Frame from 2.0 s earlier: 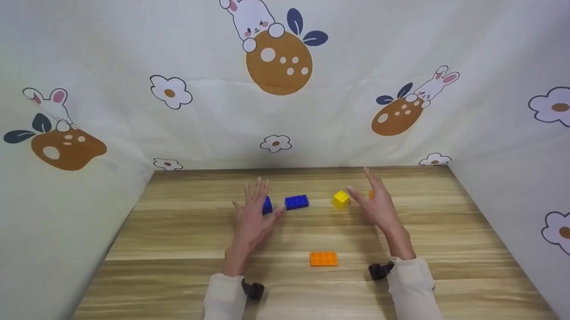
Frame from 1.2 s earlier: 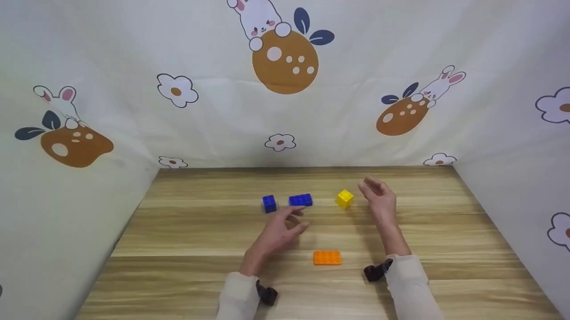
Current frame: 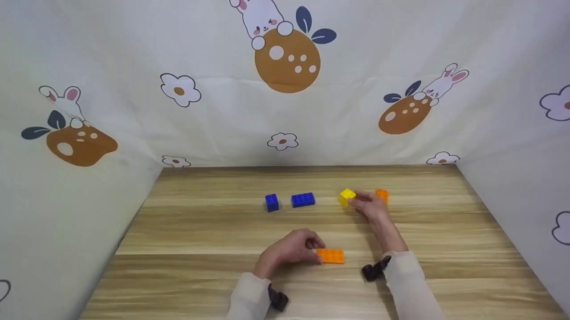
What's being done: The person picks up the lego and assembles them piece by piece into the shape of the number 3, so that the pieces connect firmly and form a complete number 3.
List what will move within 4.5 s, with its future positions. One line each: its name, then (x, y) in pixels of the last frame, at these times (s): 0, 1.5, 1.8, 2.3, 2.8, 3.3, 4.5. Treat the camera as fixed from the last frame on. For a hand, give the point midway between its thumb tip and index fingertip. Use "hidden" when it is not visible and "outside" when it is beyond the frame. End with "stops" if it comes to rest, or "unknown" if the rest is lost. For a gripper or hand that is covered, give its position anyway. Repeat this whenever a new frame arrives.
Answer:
yellow square lego brick: (347, 197) (348, 193) (346, 212) (343, 227) (342, 240) (340, 247) (338, 248)
right hand: (348, 197) (350, 193) (348, 210) (345, 225) (344, 239) (342, 247) (343, 251)

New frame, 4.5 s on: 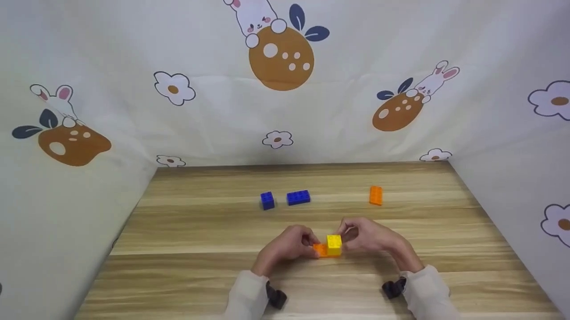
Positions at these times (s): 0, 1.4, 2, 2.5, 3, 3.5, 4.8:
left hand: (316, 253) (316, 253) (316, 254) (315, 252) (313, 248) (290, 210) (290, 198)

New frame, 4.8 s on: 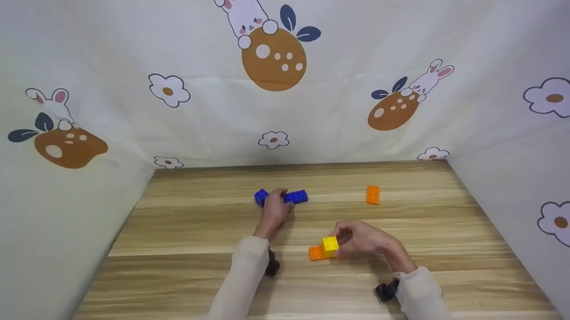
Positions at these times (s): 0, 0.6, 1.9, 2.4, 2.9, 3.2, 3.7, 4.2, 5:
long blue lego brick: (297, 196) (297, 195) (318, 226) (318, 231) stops
left hand: (286, 199) (289, 200) (309, 229) (311, 233) stops

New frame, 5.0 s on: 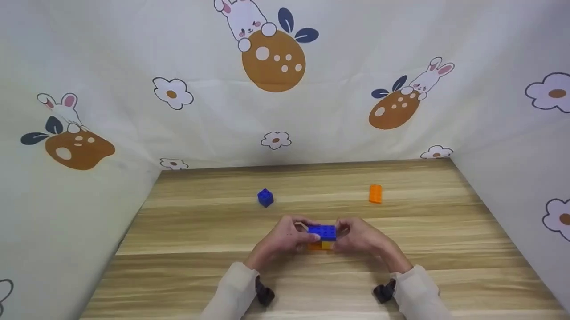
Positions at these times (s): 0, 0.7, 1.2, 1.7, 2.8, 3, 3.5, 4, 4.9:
blue square lego brick: (265, 197) (265, 197) (265, 197) (265, 197) (265, 197) (265, 197) (266, 197) (268, 196) (295, 210)
left hand: (315, 235) (316, 235) (315, 234) (312, 232) (258, 204) (258, 201) (262, 201) (264, 199) (290, 212)

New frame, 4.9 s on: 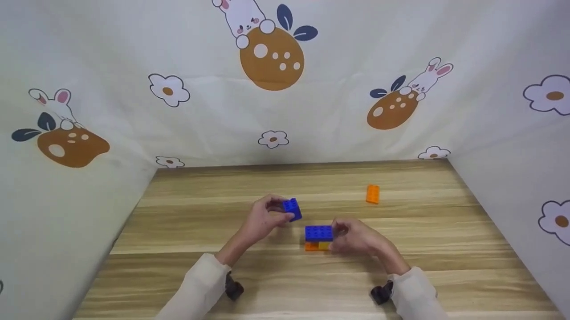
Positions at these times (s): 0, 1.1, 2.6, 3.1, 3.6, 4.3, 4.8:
blue square lego brick: (292, 210) (323, 222) stops
left hand: (287, 211) (319, 223) (321, 229) (321, 227) (321, 227) (319, 229) (308, 234)

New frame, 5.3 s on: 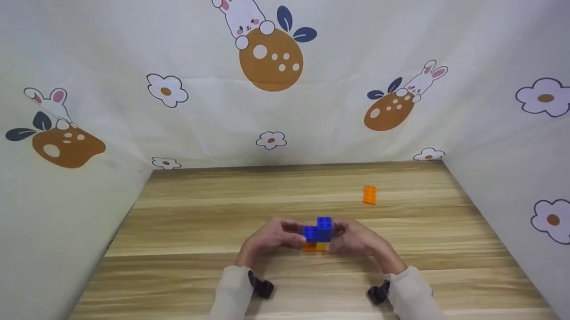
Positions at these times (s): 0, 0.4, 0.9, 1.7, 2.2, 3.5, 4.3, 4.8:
flat orange lego plate: (370, 195) (370, 195) (370, 195) (370, 195) (371, 194) (349, 186) (322, 206) (317, 214)
right hand: (321, 243) (323, 244) (344, 208) (376, 192) (370, 195) (347, 192) (321, 211) (316, 220)

